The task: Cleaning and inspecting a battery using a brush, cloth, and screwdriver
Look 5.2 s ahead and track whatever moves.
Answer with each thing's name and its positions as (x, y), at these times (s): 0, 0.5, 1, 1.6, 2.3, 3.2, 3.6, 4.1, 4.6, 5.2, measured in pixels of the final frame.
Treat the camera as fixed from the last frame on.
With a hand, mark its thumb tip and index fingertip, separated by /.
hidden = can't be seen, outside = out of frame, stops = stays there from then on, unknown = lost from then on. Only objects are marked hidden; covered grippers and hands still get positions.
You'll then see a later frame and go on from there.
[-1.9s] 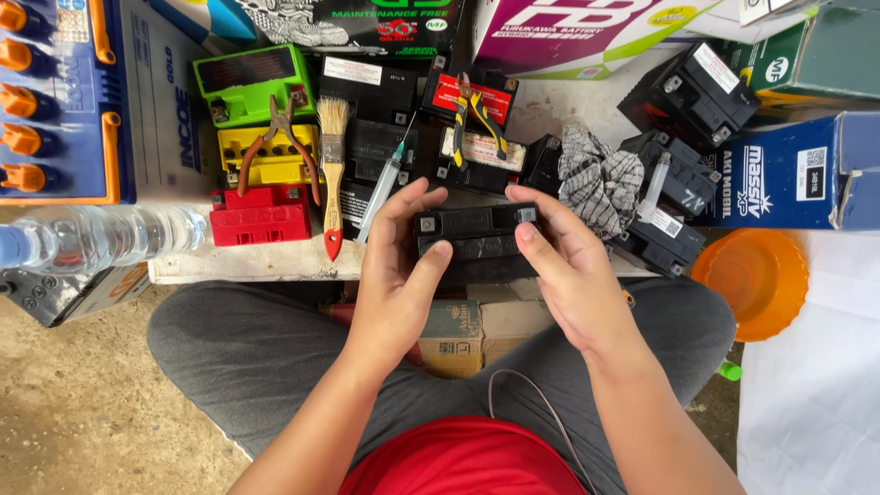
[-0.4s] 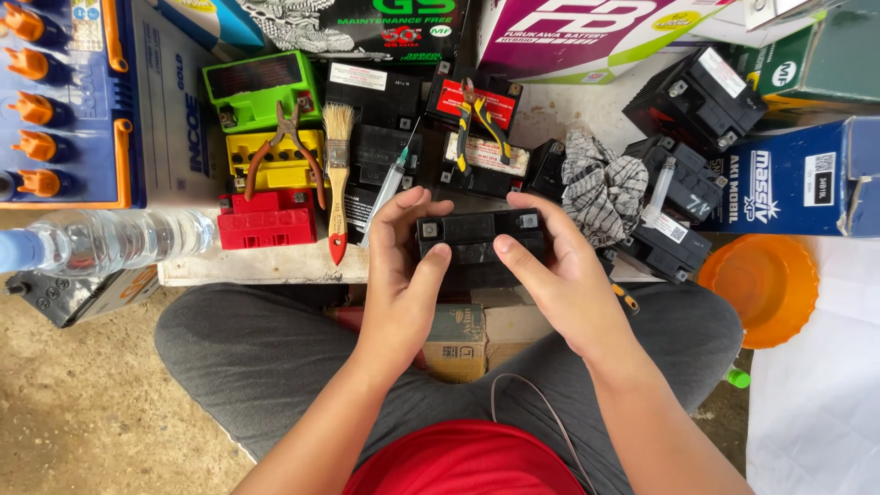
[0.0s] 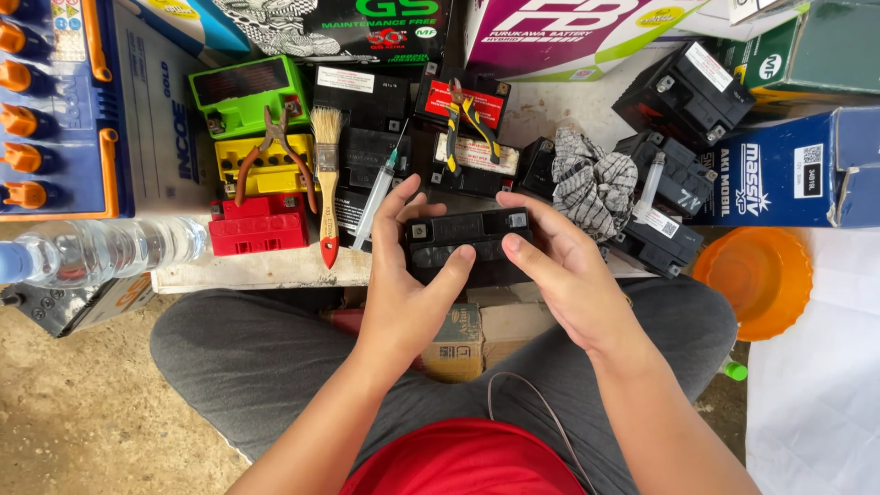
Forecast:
left hand: (467, 254)/(414, 184) (465, 255)/(418, 179) (465, 258)/(422, 180) (436, 258)/(430, 209) (438, 257)/(438, 210) (450, 256)/(418, 199) (467, 259)/(421, 192) (460, 261)/(416, 197) (447, 259)/(405, 195) (426, 263)/(403, 192)
right hand: (504, 239)/(498, 194) (483, 249)/(493, 195) (487, 244)/(496, 191) (512, 254)/(498, 206) (502, 267)/(493, 212) (495, 264)/(491, 213) (471, 261)/(483, 214) (484, 255)/(498, 214) (495, 259)/(492, 210) (464, 256)/(473, 185)

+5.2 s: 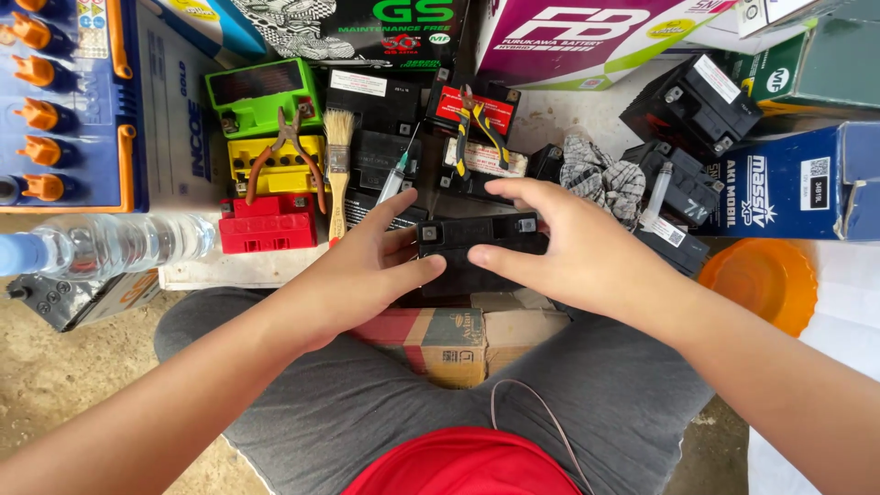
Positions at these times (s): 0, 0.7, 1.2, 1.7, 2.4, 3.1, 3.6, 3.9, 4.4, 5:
small black battery: (480, 252) (468, 246) (481, 251) (482, 253) (754, 324) (806, 298) (825, 332) (837, 329) (853, 321) (840, 311)
left hand: (440, 261)/(417, 191) (441, 261)/(415, 195) (439, 253)/(396, 190) (463, 298)/(447, 211) (727, 349)/(758, 240) outside/(808, 224) (813, 283)/(834, 249) (683, 264)/(677, 271) (676, 258)/(684, 258) (665, 278)/(662, 269)
right hand: (478, 255)/(487, 186) (454, 258)/(464, 204) (472, 256)/(493, 170) (494, 291)/(509, 206) (700, 364)/(772, 314) (839, 327)/(764, 306) (866, 371)/(806, 335) (878, 366)/(813, 331) outside/(846, 320) (865, 342)/(839, 313)

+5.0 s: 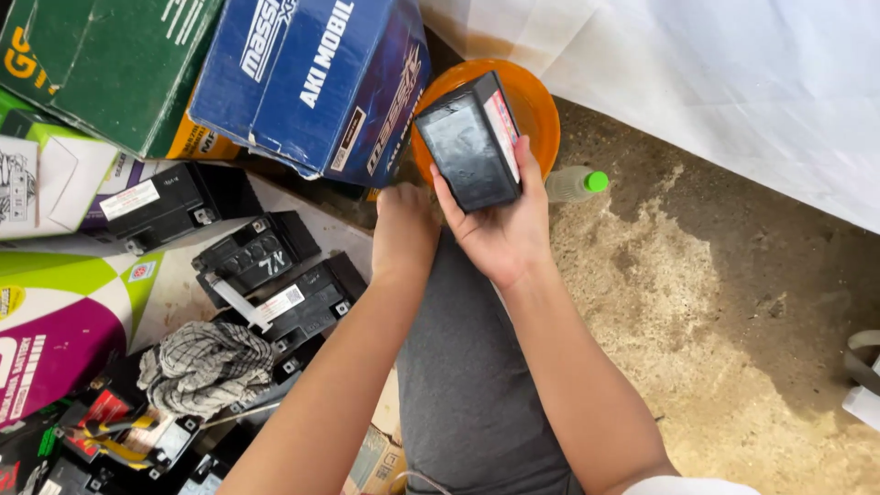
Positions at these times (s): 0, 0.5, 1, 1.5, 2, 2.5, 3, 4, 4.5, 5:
small black battery: (472, 142) (482, 146) (481, 136) (491, 149) (470, 208) (459, 220) (473, 178) (488, 190) (365, 319) outside
left hand: (422, 225)/(414, 219) (486, 280)/(478, 245) (474, 254)/(454, 226) (444, 259)/(436, 217) (414, 216)/(388, 180) (455, 206)/(400, 188) (458, 178)/(398, 168) (447, 222)/(402, 197) (372, 438)/(242, 402) outside
right hand: (522, 129)/(473, 143) (532, 133)/(479, 152) (535, 127)/(477, 143) (543, 150)/(489, 156) (428, 255)/(516, 202) (438, 261)/(512, 216) (477, 176)/(502, 171) (514, 179)/(494, 196) (372, 361)/(405, 295) outside/(199, 470)

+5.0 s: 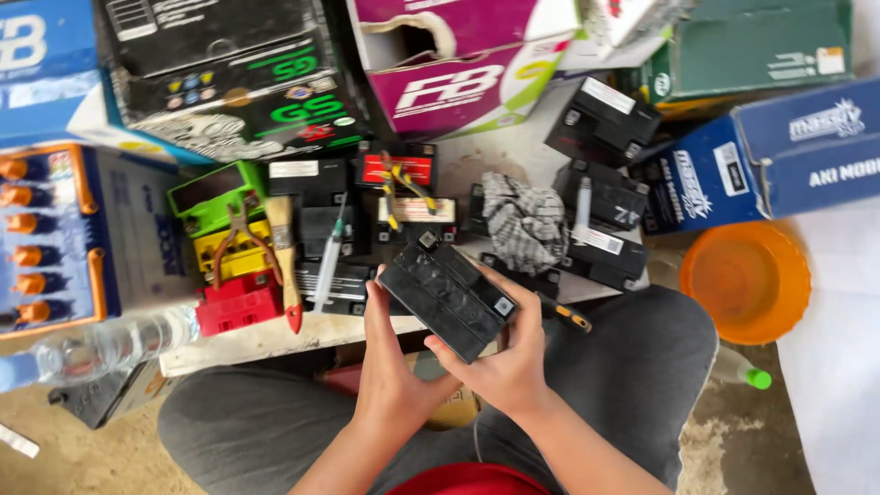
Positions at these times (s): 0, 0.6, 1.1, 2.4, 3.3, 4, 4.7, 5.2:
small black battery: (448, 296) (389, 303) (390, 302) (380, 287) (383, 318) (392, 293) (378, 301) (379, 300)
black and white checkered cloth: (524, 223) (524, 223) (496, 210) (393, 304) (361, 268) (492, 271) (472, 202) (485, 202)
left hand: (463, 355)/(373, 289) (411, 343)/(317, 283) (432, 342)/(307, 272) (408, 349)/(339, 265) (419, 349)/(337, 268) (420, 352)/(333, 263) (360, 315)/(322, 255) (359, 274)/(343, 223)
right hand: (429, 343)/(492, 276) (372, 361)/(424, 287) (505, 236)/(499, 178) (395, 343)/(365, 304) (359, 277)/(328, 247) (513, 260)/(508, 222) (449, 212)/(453, 171) (386, 291)/(382, 243)

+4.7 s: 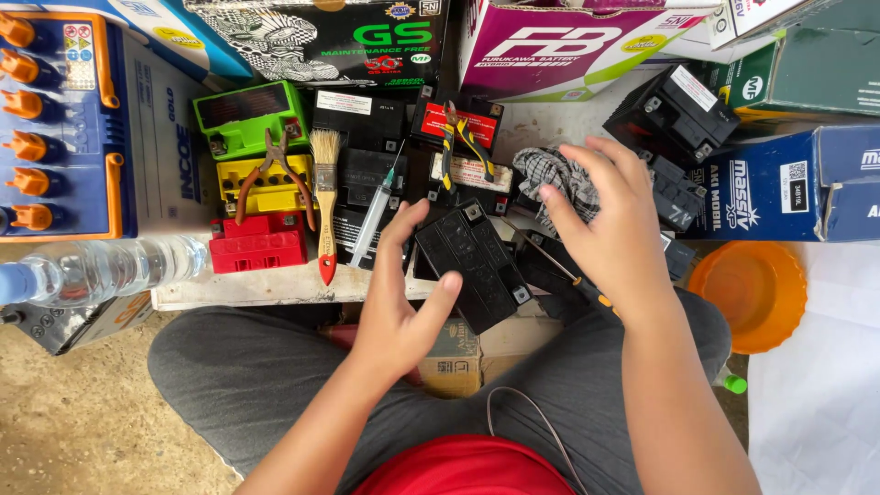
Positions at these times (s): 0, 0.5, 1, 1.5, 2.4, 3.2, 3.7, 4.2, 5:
small black battery: (473, 265) (472, 265) (474, 265) (471, 264) (477, 264) (867, 333) (864, 335) outside (874, 323)
left hand: (453, 276)/(421, 207) (458, 235)/(446, 179) (460, 237)/(442, 190) (456, 232)/(439, 185) (484, 330)/(423, 202) outside outside outside outside
right hand: (548, 191)/(565, 150) (481, 257)/(482, 208) (477, 255)/(480, 211) (471, 243)/(468, 194) (508, 317)/(513, 245) (816, 376)/(779, 323) outside/(800, 296) outside/(868, 311) outside

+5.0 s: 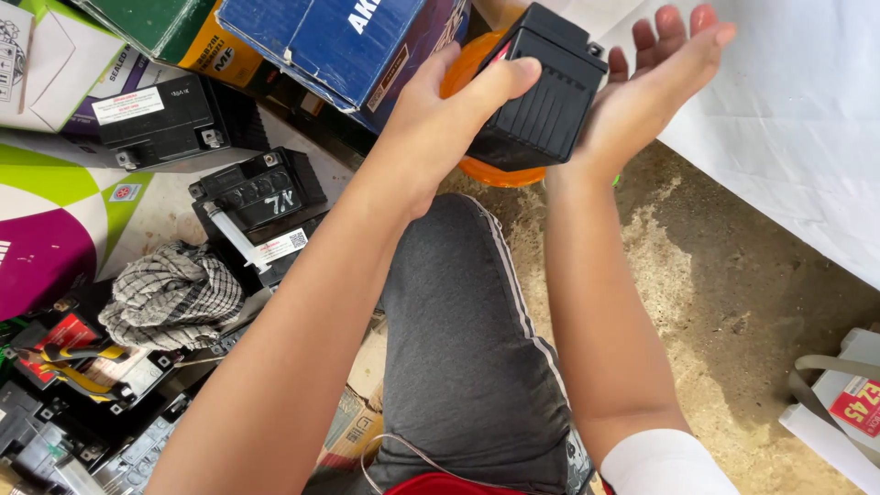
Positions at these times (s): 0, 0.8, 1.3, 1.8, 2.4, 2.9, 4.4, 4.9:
small black battery: (533, 91) (408, 272) (145, 481) (169, 455) (181, 449) (202, 451) (160, 434) (180, 442)
black and white checkered cloth: (171, 296) (171, 296) (171, 296) (171, 296) (152, 323) outside outside (87, 364)
left hand: (519, 72)/(483, 36) (342, 321)/(308, 198) outside outside/(60, 458) outside/(63, 462) outside/(60, 473) outside/(42, 484) outside
right hand: (723, 50)/(698, 9) (374, 354)/(411, 189) outside/(70, 393) outside/(49, 432) (206, 324)/(121, 295) outside outside (169, 315)/(122, 297)

